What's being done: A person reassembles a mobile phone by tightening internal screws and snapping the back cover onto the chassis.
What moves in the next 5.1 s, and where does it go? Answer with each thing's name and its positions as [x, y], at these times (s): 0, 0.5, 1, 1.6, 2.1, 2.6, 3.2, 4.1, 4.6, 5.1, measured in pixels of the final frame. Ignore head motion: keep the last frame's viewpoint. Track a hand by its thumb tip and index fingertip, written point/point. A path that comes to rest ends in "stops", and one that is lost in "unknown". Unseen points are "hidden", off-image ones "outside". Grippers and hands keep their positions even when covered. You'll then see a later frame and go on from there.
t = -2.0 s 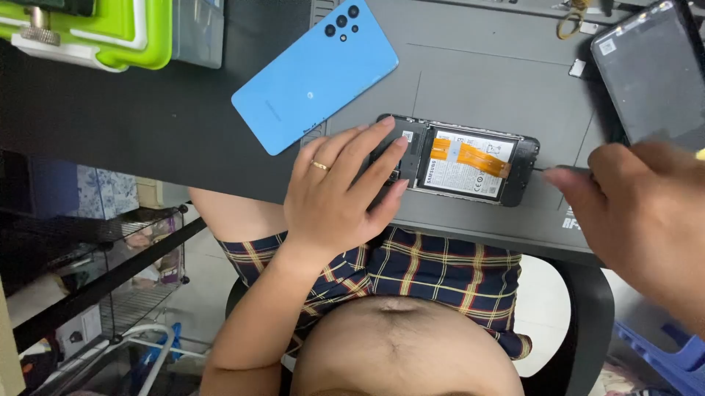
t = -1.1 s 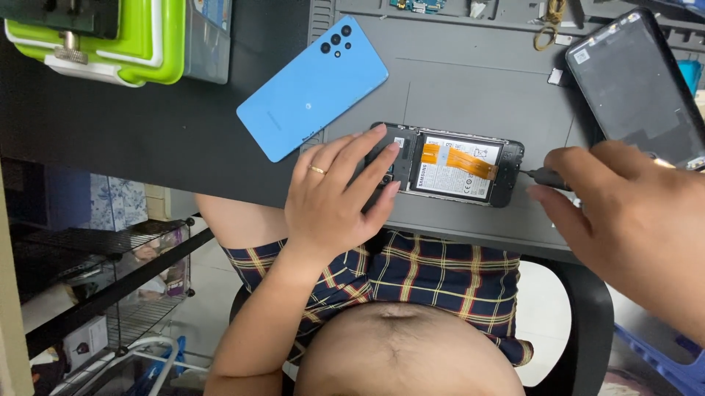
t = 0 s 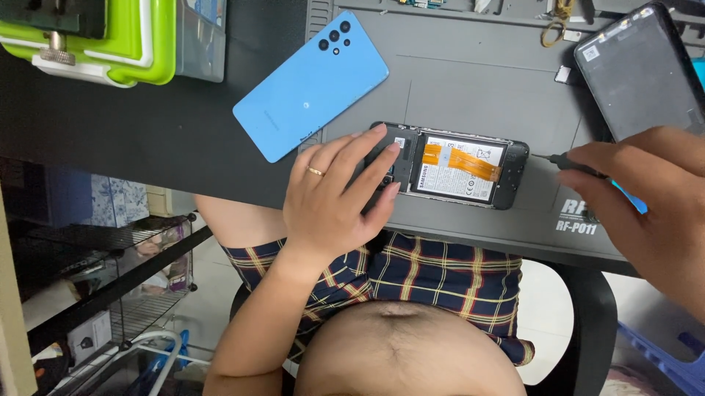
gray precision screwdriver: [590, 167] [575, 158] [570, 161] [562, 158] [551, 154] [535, 153] [540, 154] [547, 156] [560, 155] [578, 159]
right hand: [567, 176]/[572, 155] [580, 165]/[573, 152] [578, 164]/[569, 152] [566, 157]/[564, 151] [564, 155]/[561, 148] [547, 153]/[573, 171] [575, 145]/[541, 139] [547, 158]/[585, 163] [537, 166]/[602, 182] [548, 162]/[568, 154]

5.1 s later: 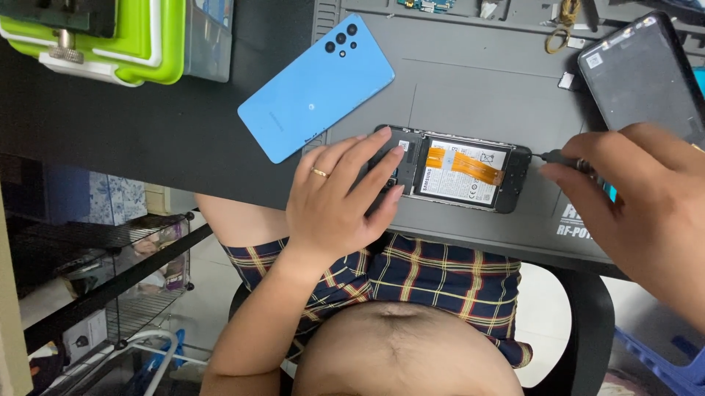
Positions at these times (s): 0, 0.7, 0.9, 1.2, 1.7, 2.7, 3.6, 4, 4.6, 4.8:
gray precision screwdriver: [579, 165] [586, 164] [597, 157] [592, 157] [598, 155] [602, 153] [599, 154] [589, 159] stops
right hand: [550, 168]/[570, 160] [557, 169]/[574, 150] [562, 168]/[585, 143] [555, 163]/[578, 146] [562, 168]/[585, 141] [567, 163]/[589, 138] [564, 166]/[589, 142] [551, 166]/[574, 148] [553, 164]/[578, 147] [554, 164]/[579, 145]

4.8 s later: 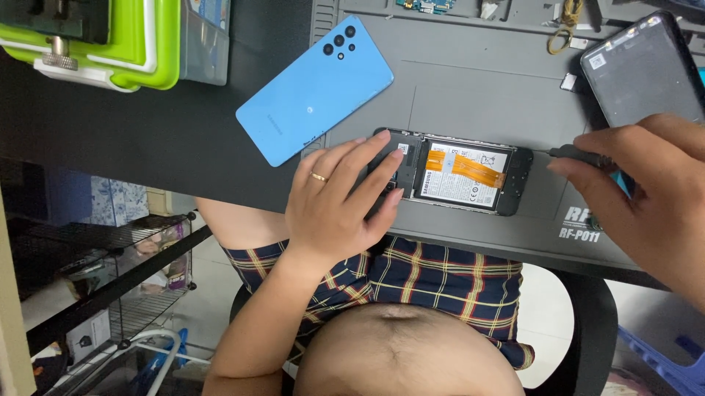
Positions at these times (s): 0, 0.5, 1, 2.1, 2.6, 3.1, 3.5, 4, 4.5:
gray precision screwdriver: [595, 160] [599, 157] [598, 157] [572, 161] [521, 160] [534, 157] [544, 154] [545, 152] [633, 179]
right hand: [555, 166]/[581, 146] [559, 167]/[585, 146] [560, 167]/[585, 146] [542, 164]/[568, 153] [514, 173]/[542, 153] [591, 154]/[532, 142] [519, 156]/[601, 183] [523, 150]/[603, 172] [548, 143]/[553, 129]

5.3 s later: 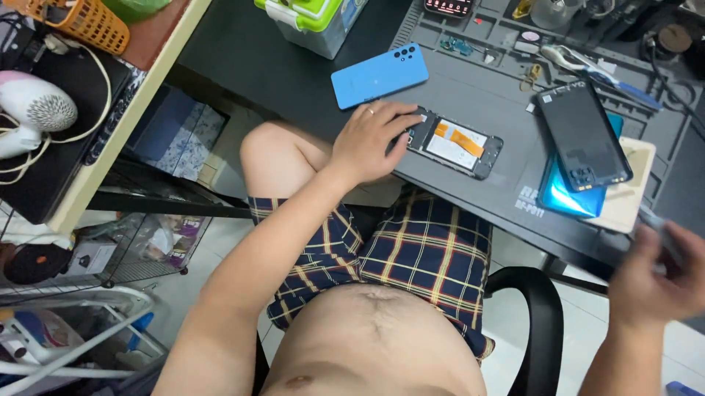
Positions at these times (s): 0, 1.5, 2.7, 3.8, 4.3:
gray precision screwdriver: [664, 238] [655, 243] [636, 276] [638, 252] [645, 242]
left hand: [407, 136]/[421, 118] [408, 132]/[419, 118] [416, 121]/[420, 120] [412, 121]/[418, 116] [407, 124]/[416, 119]
right hand: [644, 228]/[667, 226] [643, 234]/[664, 239] [624, 269]/[647, 279] [626, 244]/[647, 248] [636, 235]/[658, 240]

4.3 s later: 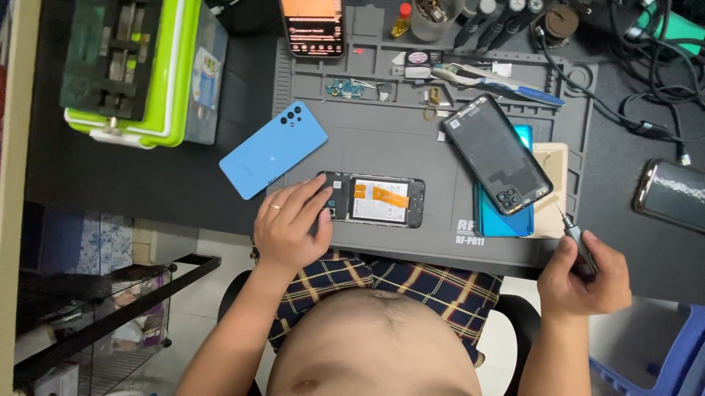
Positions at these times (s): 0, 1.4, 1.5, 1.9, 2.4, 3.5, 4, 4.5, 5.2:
opened phone with exposed battery: [370, 199] [369, 199] [369, 199] [370, 199] [372, 200] [391, 172] [362, 208] [374, 211] [378, 212]
gray precision screwdriver: [579, 244] [580, 239] [580, 238] [579, 242] [574, 240] [571, 237] [569, 235] [572, 236] [533, 261]
left hand: [323, 206]/[331, 192] [326, 208]/[331, 191] [326, 208]/[331, 191] [326, 208]/[331, 192] [392, 227]/[390, 179] [391, 144]/[391, 99] [336, 198]/[315, 161] [345, 200]/[336, 184] [370, 216]/[369, 197]
right hand: [571, 241]/[590, 239] [572, 235]/[589, 232] [572, 235]/[589, 232] [573, 237]/[588, 235] [568, 234]/[582, 231] [565, 232]/[577, 231] [563, 232]/[576, 229] [566, 232]/[579, 228] [523, 252]/[538, 253]

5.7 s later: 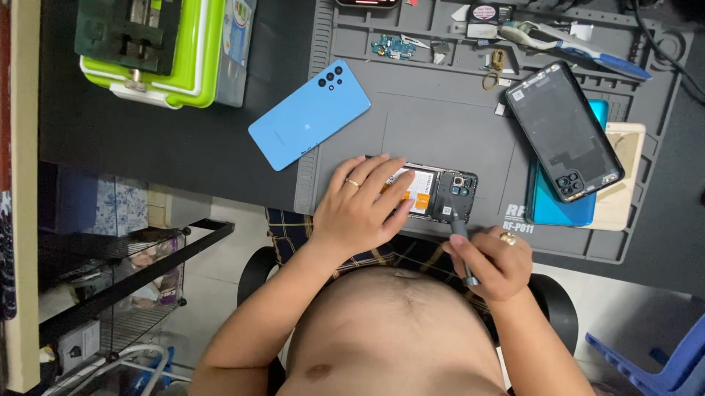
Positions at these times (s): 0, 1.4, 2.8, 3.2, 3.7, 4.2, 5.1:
gray precision screwdriver: [464, 244] [467, 262] [475, 258] [481, 234] [462, 234] [460, 228] [444, 224]
right hand: [454, 237]/[454, 240] [446, 267]/[461, 254] [462, 264]/[469, 250] [452, 221]/[461, 216] [452, 235]/[440, 229] [446, 235]/[483, 241] [465, 234]/[452, 248]

